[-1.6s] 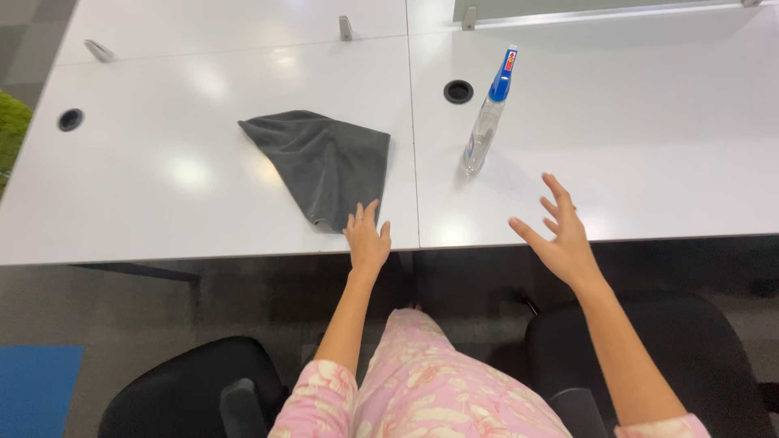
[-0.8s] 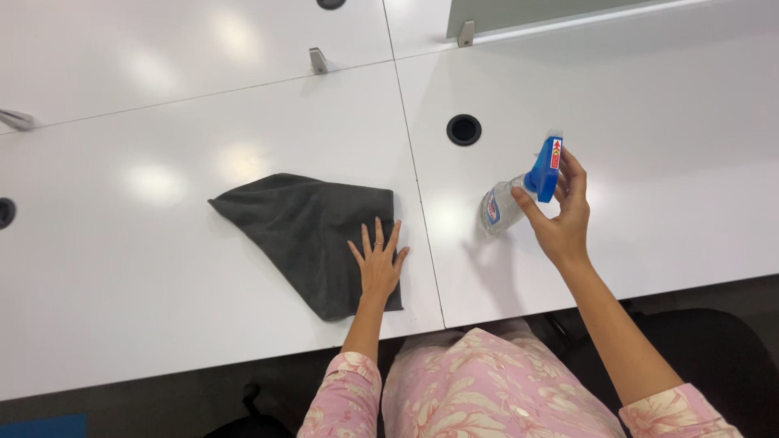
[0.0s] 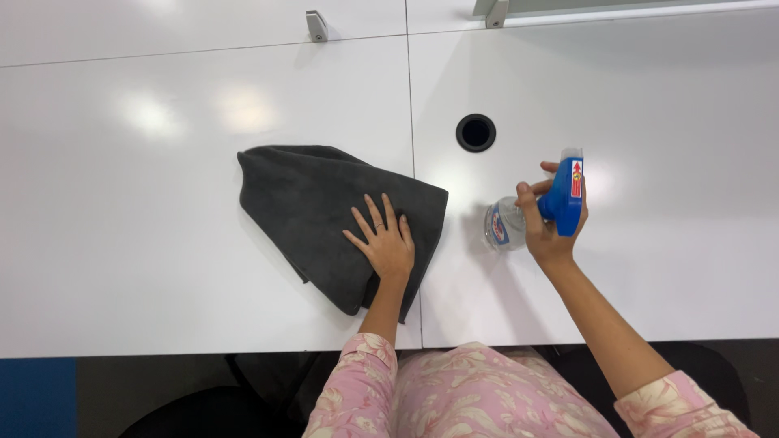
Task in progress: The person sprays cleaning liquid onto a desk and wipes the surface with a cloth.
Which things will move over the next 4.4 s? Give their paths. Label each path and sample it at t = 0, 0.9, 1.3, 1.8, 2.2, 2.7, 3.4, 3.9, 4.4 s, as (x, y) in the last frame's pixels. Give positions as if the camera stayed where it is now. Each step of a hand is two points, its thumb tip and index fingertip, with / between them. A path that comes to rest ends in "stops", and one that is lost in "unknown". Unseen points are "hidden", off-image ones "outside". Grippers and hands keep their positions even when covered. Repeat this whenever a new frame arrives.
dark grey cloth: (341, 225) (328, 169) (329, 142) (317, 139) (308, 199) (307, 206) (306, 188) (329, 158) (271, 154)
clear spray bottle with blue trigger head: (531, 212) (514, 203) (512, 201) (496, 210) (485, 257) (474, 238) (492, 306) (534, 336) (553, 291)
left hand: (403, 217)/(383, 195) (375, 115)/(350, 99) (369, 86)/(345, 69) (365, 103)/(341, 84) (336, 198)/(317, 185) (334, 209)/(316, 195) (335, 187)/(316, 174) (373, 170)/(350, 152) (371, 179)/(352, 165)
right hand: (523, 186)/(542, 171) (504, 194)/(513, 176) (504, 197)/(518, 175) (480, 206)/(490, 190) (465, 241)/(467, 218) (471, 209)/(471, 193) (471, 280)/(469, 260) (501, 305)/(497, 287) (529, 254)/(526, 236)

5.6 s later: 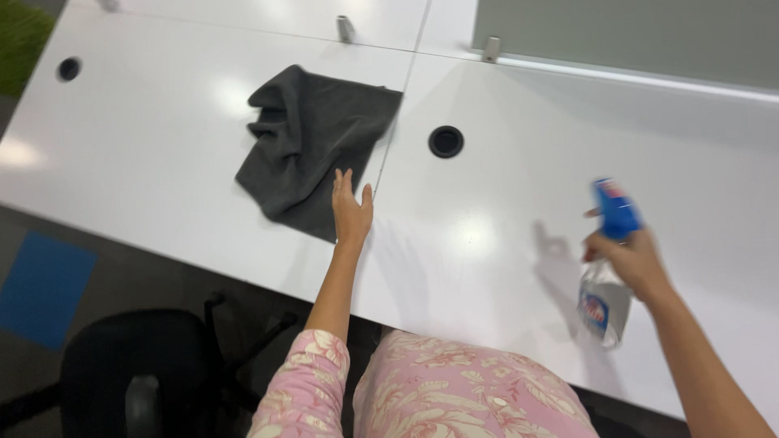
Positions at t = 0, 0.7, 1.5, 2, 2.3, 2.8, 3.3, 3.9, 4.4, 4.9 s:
dark grey cloth: (314, 146) (314, 146) (314, 146) (330, 144) (336, 148) (368, 157) (513, 196) (559, 184) (578, 195) (566, 199)
clear spray bottle with blue trigger head: (609, 270) (663, 237) (671, 254) stops
left hand: (369, 186)/(350, 171) (345, 191)/(324, 178) (347, 196)/(327, 187) (348, 211)/(342, 205) (354, 224)/(346, 215) (419, 231)/(415, 224) (473, 250)/(477, 244) (450, 160)/(451, 158) (389, 134)/(384, 115) (389, 131)/(385, 110)
right hand: (591, 240)/(591, 217) (666, 211)/(683, 201) (635, 251)/(695, 250) (539, 259)/(549, 247) (483, 260)/(486, 250) (457, 213)/(457, 213) (610, 172)/(623, 146) (517, 164)/(531, 132) (484, 175)/(490, 148) (471, 152)/(476, 130)

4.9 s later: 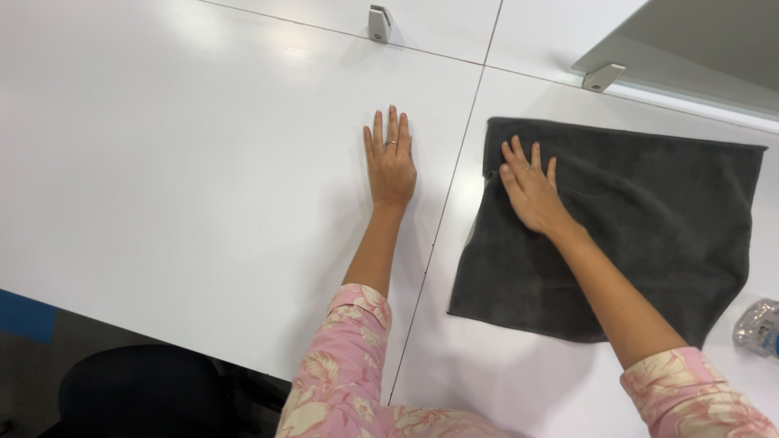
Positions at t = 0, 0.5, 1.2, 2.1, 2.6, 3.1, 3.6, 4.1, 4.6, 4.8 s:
dark grey cloth: (609, 229) (577, 191) (590, 203) (640, 233) (608, 285) (609, 235) (584, 240) (570, 272) (552, 257) (551, 213)
left hand: (406, 140)/(403, 116) (406, 133)/(400, 112) (398, 135)/(392, 114) (399, 136)/(390, 114) (397, 136)/(387, 114) (403, 136)/(394, 114) (403, 138)/(391, 116) (402, 139)/(389, 118) stops
right hand: (502, 169)/(506, 144) (465, 117)/(476, 83) (501, 123)/(502, 97) (569, 188)/(585, 158) (527, 252)/(535, 224) (559, 157)/(569, 127) (499, 167)/(506, 137) (457, 275)/(454, 245) (446, 192)/(451, 161) (459, 134)/(464, 102)

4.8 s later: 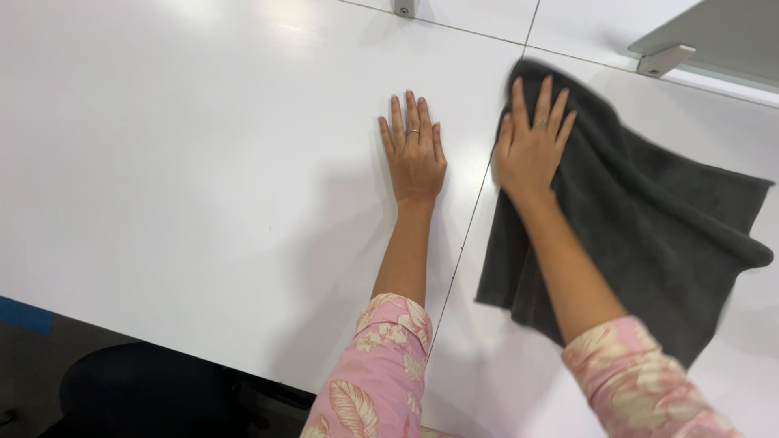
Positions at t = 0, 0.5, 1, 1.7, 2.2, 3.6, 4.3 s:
dark grey cloth: (615, 219) (622, 211) (677, 262) (584, 336) (563, 329) (583, 375) (572, 370)
left hand: (435, 124)/(421, 97) (432, 125)/(415, 99) (433, 120)/(415, 94) (434, 111)/(417, 85) (435, 111)/(422, 83) (308, 251)/(288, 220) (309, 250)/(287, 220)
right hand: (507, 121)/(517, 82) (568, 108)/(582, 76) (644, 182)/(669, 152) (491, 263)/(491, 232) (460, 255)/(464, 221) (522, 299)/(546, 266) (509, 294)/(543, 269)

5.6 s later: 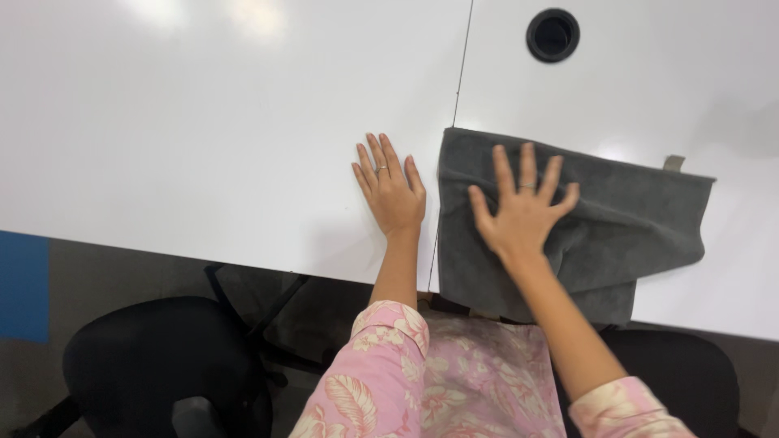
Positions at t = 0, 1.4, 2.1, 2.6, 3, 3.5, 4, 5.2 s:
dark grey cloth: (566, 229) (658, 266) (694, 239) (664, 208) (644, 173) (621, 119) (623, 57) outside
left hand: (407, 158)/(380, 134) (413, 156)/(385, 132) (411, 146)/(383, 123) (388, 139)/(362, 114) (375, 134)/(350, 108) (353, 133)/(326, 107) (394, 22)/outside outside
right hand: (475, 191)/(499, 152) (562, 264)/(582, 232) (586, 234)/(605, 199) (564, 179)/(579, 144) (557, 131)/(574, 92) (548, 59)/(569, 20) outside outside

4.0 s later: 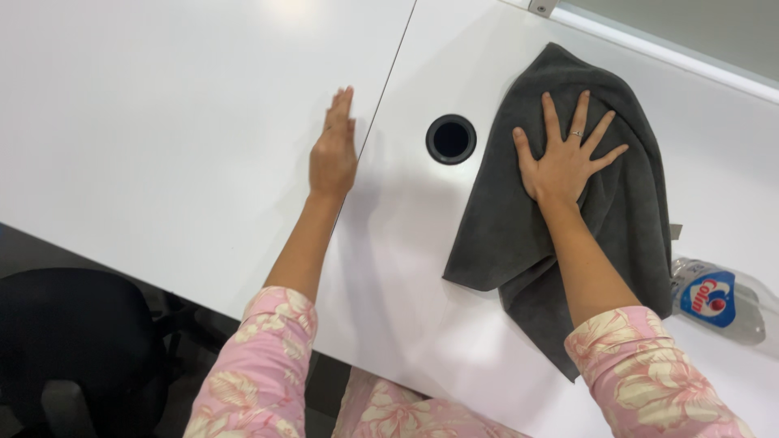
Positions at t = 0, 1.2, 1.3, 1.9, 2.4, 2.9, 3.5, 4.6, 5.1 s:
dark grey cloth: (570, 204) (636, 160) (633, 167) (596, 211) (567, 211) (550, 218) (572, 223) (651, 229) outside
clear spray bottle with blue trigger head: (728, 301) (728, 301) (728, 301) (728, 301) (750, 239) (704, 247) (726, 240) outside (713, 325)
left hand: (350, 121)/(348, 89) (417, 105)/(405, 79) (414, 102)/(401, 77) (470, 168)/(454, 136) (528, 203)/(511, 152) (510, 207)/(490, 160) (528, 210)/(506, 165) (631, 221)/(612, 185) (554, 212)/(548, 188)
right hand: (515, 131)/(547, 97) (574, 97)/(603, 62) (559, 123)/(585, 89) (663, 270)/(699, 255) (744, 224)/outside (722, 238)/outside (755, 228)/outside outside (745, 306)/outside

